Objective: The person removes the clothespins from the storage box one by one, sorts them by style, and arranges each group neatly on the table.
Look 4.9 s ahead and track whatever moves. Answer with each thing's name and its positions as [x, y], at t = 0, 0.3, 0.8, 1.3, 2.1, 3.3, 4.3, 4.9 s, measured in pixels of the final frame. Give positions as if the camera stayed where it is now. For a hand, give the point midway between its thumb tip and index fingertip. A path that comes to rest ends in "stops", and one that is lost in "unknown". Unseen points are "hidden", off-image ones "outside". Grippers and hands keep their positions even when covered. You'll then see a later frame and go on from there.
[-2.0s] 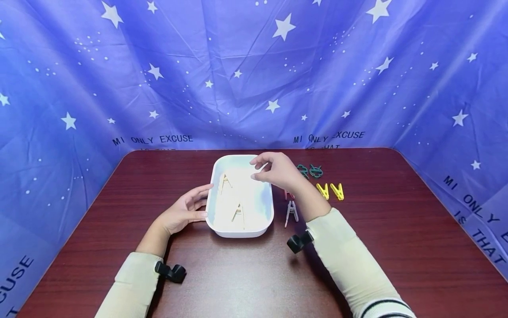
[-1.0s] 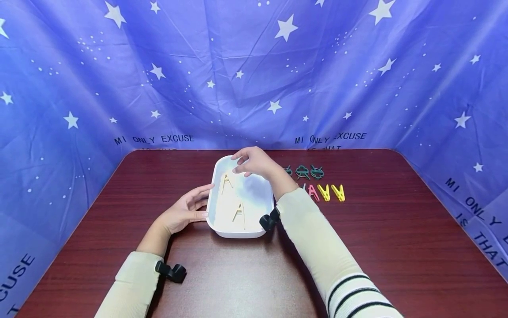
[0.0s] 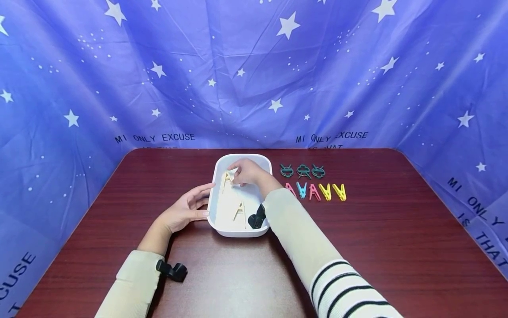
cream clothespin: [228, 180] [229, 180] [230, 179] [230, 181] [230, 166] [249, 163] [290, 186] [309, 206]
right hand: [232, 177] [232, 179] [235, 179] [237, 178] [236, 165] [257, 163] [299, 186] [321, 206]

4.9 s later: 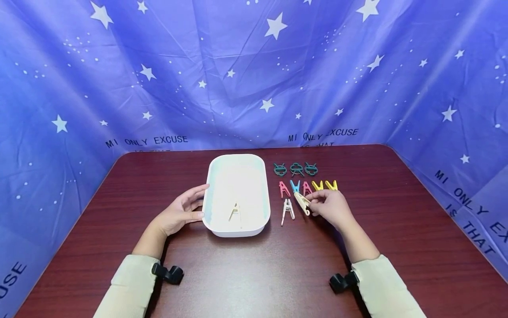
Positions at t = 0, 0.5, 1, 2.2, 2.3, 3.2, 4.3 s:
right hand: [313, 203] [315, 210] [313, 210] [287, 182] [282, 181] [244, 183] [239, 203]

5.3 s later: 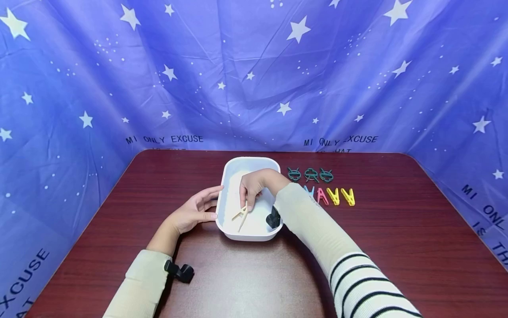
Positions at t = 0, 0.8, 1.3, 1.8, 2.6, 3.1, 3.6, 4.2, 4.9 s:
cream clothespin: [241, 216] [241, 214] [242, 205] [252, 195] [274, 187] [286, 190] [303, 194] [330, 202] [335, 216]
right hand: [249, 210] [249, 207] [250, 196] [262, 185] [280, 180] [294, 181] [314, 186] [334, 192] [335, 205]

